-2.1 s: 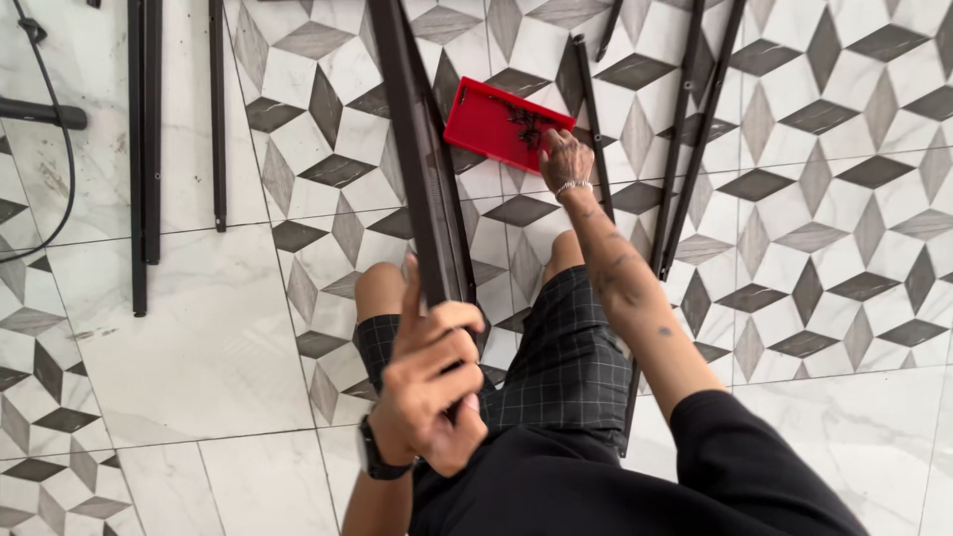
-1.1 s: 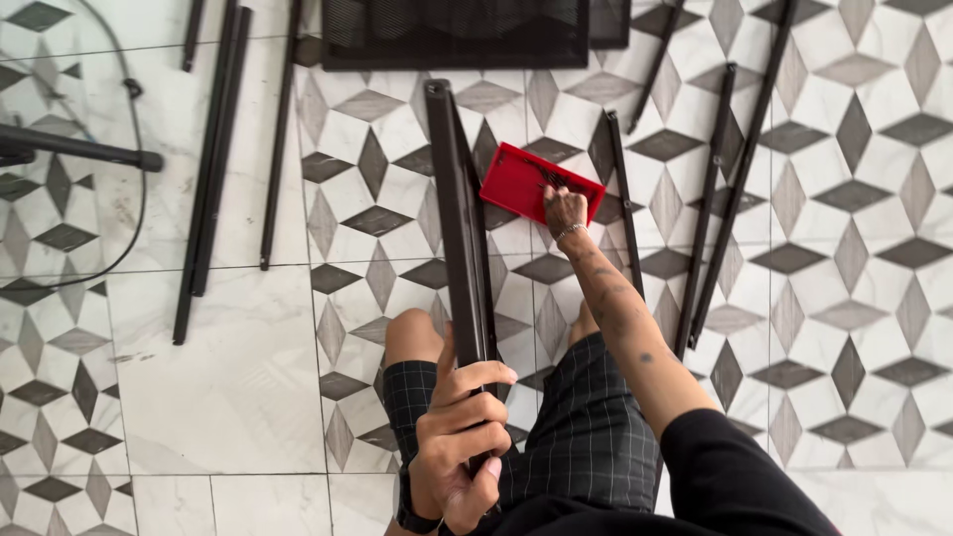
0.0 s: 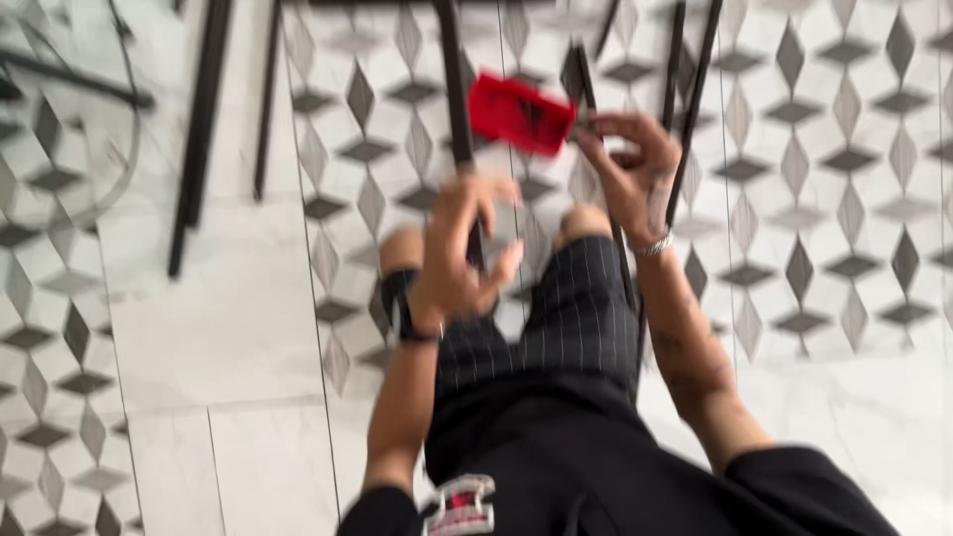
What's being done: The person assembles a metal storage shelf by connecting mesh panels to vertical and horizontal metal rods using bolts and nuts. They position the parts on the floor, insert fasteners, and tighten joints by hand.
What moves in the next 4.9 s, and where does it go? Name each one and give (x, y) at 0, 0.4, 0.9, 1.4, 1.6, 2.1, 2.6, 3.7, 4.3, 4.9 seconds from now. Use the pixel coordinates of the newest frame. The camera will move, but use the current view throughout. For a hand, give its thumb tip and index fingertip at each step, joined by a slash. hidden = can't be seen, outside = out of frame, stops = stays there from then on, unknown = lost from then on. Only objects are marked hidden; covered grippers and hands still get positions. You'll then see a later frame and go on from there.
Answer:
black metal mesh shelf panel: (459, 112) (474, 167) (495, 168) (515, 128) (510, 125) (479, 142) (485, 164) (495, 150) (498, 139) (504, 142)
dark square metal rod: (588, 98) (588, 98) (588, 98) (601, 143) (603, 131) (670, 124) (547, 118) (328, 184) (421, 214) (478, 222)
small dark bolt: (578, 122) (521, 229) (480, 221) (486, 235) (483, 237) (472, 222) (492, 248) (492, 264) (517, 210) (491, 223)
left hand: (508, 243)/(499, 219) (524, 240)/(527, 228) (490, 231)/(510, 241) (505, 229)/(522, 238) (499, 229)/(521, 229) (486, 225)/(509, 214) (531, 259)/(519, 245) (549, 242)/(497, 233) (546, 243)/(513, 202) (527, 257)/(489, 220)
right hand: (581, 143)/(591, 129) (511, 234)/(522, 217) (630, 181)/(661, 181) (608, 245)/(624, 234) (617, 241)/(628, 235) (677, 220)/(684, 216) (610, 173)/(619, 157) (504, 216)/(506, 184) (581, 217)/(599, 200) (507, 256)/(527, 237)

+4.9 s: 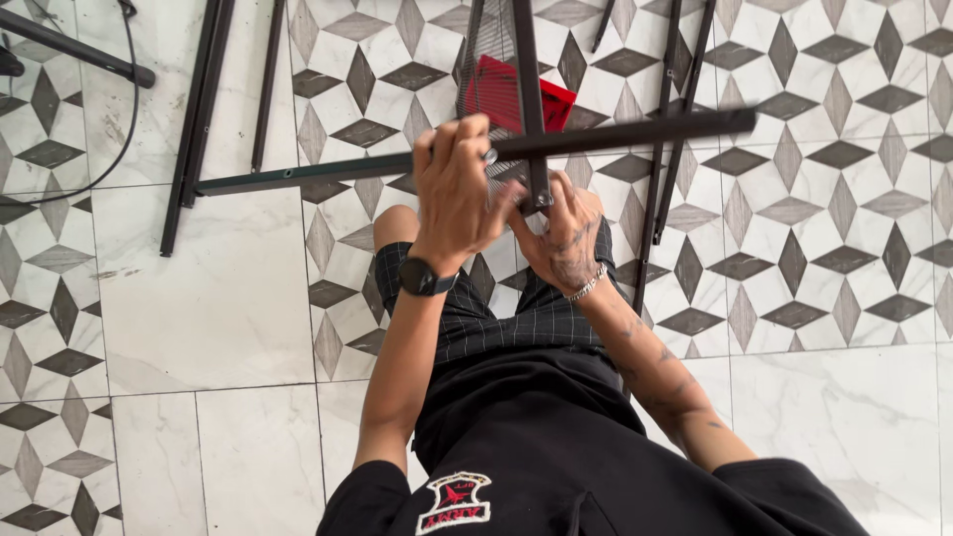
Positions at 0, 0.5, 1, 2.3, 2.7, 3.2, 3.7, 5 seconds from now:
black metal mesh shelf panel: (505, 77) (510, 89) (505, 102) (491, 86) (486, 81) (490, 88) (472, 88) (476, 78)
dark square metal rod: (476, 152) (433, 178) (410, 157) (459, 159) (444, 165) (458, 181) (448, 188) (456, 184)
small dark bolt: (490, 155) (397, 190) (383, 174) (457, 134) (431, 140) (468, 158) (442, 133) (485, 141)
left hand: (525, 188)/(488, 155) (429, 191)/(415, 195) (411, 182)/(398, 181) (450, 138)/(458, 138) (425, 146)/(447, 143) (458, 162)/(469, 142) (449, 151)/(444, 107) (479, 138)/(469, 116)
right hand: (504, 201)/(525, 177) (521, 190)/(550, 145) (520, 189)/(547, 148) (494, 187)/(531, 131) (481, 178)/(505, 129) (475, 168)/(489, 145) (465, 166)/(472, 155) (464, 173)/(476, 150)

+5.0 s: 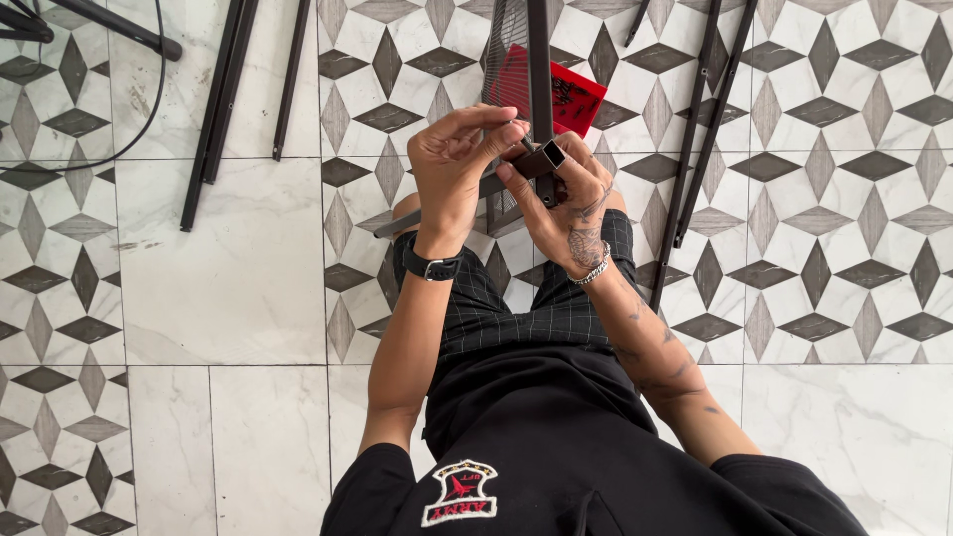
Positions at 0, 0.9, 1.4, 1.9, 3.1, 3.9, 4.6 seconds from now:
black metal mesh shelf panel: (518, 74) (520, 71) (521, 75) (523, 76) (516, 81) (509, 88) (507, 91)
dark square metal rod: (490, 182) (496, 182) (497, 182) (499, 182) (439, 187) (328, 208) (253, 223)
small dark bolt: (523, 140) (531, 142) (528, 145) (526, 144) (523, 160) (522, 161) (526, 184)
left hand: (516, 136)/(508, 113) (524, 147)/(523, 136) (518, 153)/(520, 137) (520, 155)/(521, 139) (490, 191)/(519, 162) (464, 180)/(524, 160) (466, 196)/(530, 181)
right hand: (499, 171)/(512, 149) (500, 173)/(520, 156) (500, 173)/(521, 157) (505, 174)/(520, 153) (492, 201)/(535, 111) (491, 209)/(529, 128) (497, 206)/(524, 129)

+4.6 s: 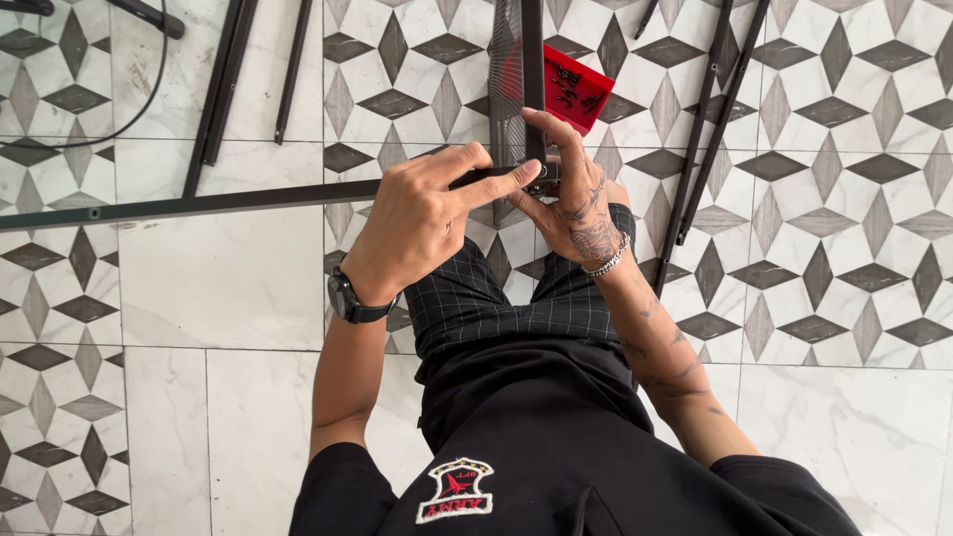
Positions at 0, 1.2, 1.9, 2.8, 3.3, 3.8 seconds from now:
dark square metal rod: (253, 199) (259, 183) (259, 200) (263, 208) (264, 210) (257, 265)
small dark bolt: (533, 170) (546, 169) (552, 174) (547, 177) (552, 176) (541, 176)
small dark bolt: hidden hidden hidden (624, 144) (603, 110) (546, 122)
left hand: (471, 180)/(537, 166) (526, 194)/(534, 156) (525, 195)/(540, 159) (519, 200)/(537, 162) stops
right hand: (502, 192)/(532, 114) (543, 191)/(536, 138) (546, 202)/(545, 121) (591, 139)/(578, 129) (592, 118)/(571, 101) (577, 172)/(519, 114)

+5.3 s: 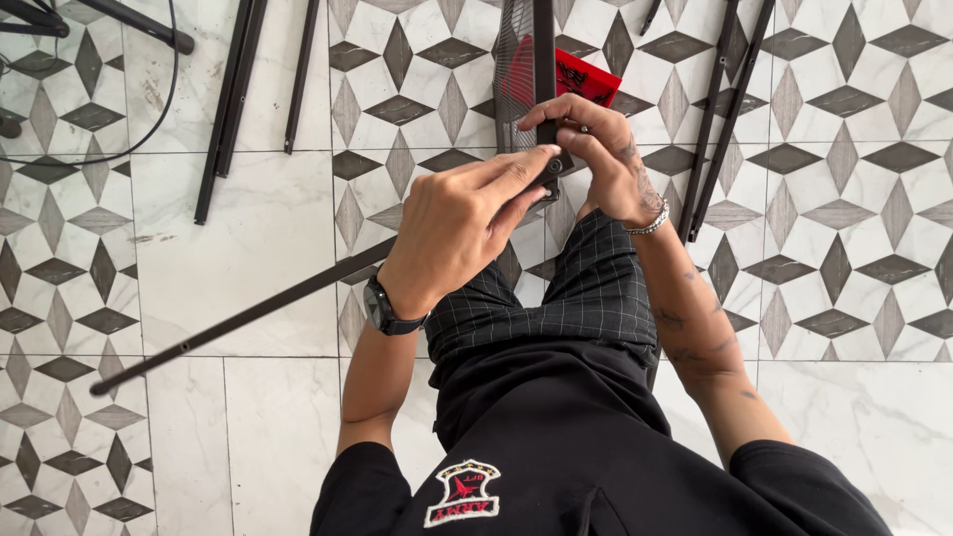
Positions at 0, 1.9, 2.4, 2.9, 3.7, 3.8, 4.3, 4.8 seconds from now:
black metal mesh shelf panel: (526, 71) (551, 77) (560, 70) (559, 70) (559, 73) (557, 74) (567, 46) (547, 49)
dark square metal rod: (328, 277) (325, 15) (287, 59) (263, 84) (430, 165) (467, 192) (620, 207) (636, 217)
small dark bolt: (554, 165) hidden hidden hidden hidden hidden (563, 74) (595, 97)
left hand: (543, 191)/(554, 144) outside unknown
right hand: (570, 141)/(538, 123) (565, 142)/(574, 157) (579, 129)/(586, 131) (548, 145)/(582, 87) (543, 184)/(573, 87) (546, 186)/(577, 86) (569, 163)/(571, 104) (574, 169)/(573, 121)

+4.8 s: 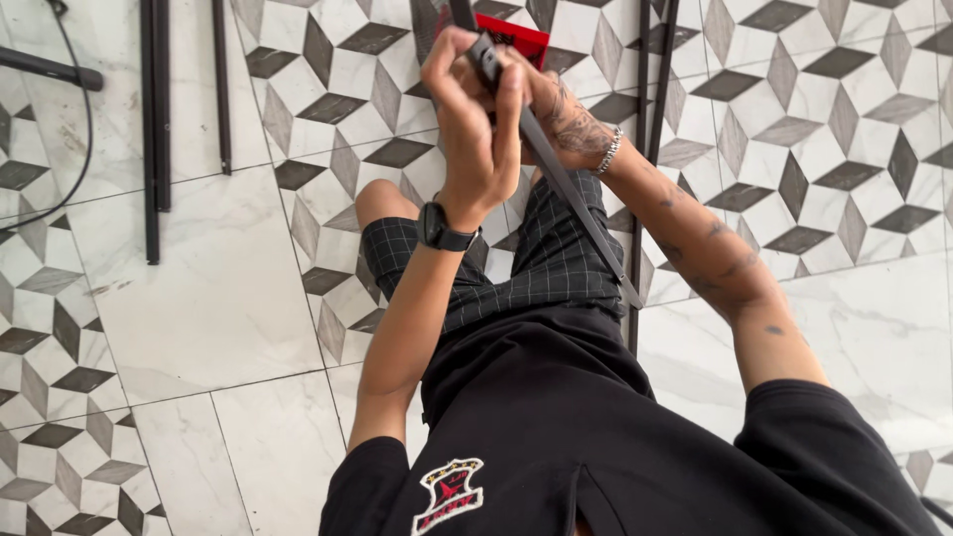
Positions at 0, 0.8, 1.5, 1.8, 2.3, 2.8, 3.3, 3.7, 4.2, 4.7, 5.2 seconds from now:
black metal mesh shelf panel: (444, 18) (429, 22) (428, 33) (444, 22) (432, 17) (432, 31) (435, 42) (431, 45) (429, 39) (427, 28) (424, 1)
dark square metal rod: (557, 176) (555, 120) (641, 129) (680, 112) (678, 103) (673, 104) (672, 110) (672, 108) (671, 112) (677, 94) (699, 66)
small dark bolt: (488, 60) (497, 77) hidden hidden hidden (488, 101) (496, 107) (502, 97) (500, 111) (494, 118) hidden
small dark bolt: hidden (606, 135) (641, 124) (635, 120) (622, 118) (654, 107) (664, 115) (670, 107) (670, 113) (680, 98) hidden
left hand: (508, 73)/(468, 38) (541, 90)/(474, 43) (477, 110)/(497, 101) (466, 120)/(483, 109) (459, 122)/(480, 106) (473, 103)/(514, 91) (475, 118)/(508, 107) (489, 104)/(510, 96) (483, 121)/(502, 110) (482, 124)/(492, 126) (482, 127)/(489, 129)
right hand: (501, 137)/(488, 89) (562, 145)/(564, 124) (596, 147)/(587, 107) (595, 140)/(584, 99) (582, 144)/(567, 102) (611, 133)/(595, 92) (623, 141)/(605, 98) (629, 138)/(612, 95) (622, 146)/(603, 100) (630, 133)/(611, 85) (611, 122)/(599, 81)

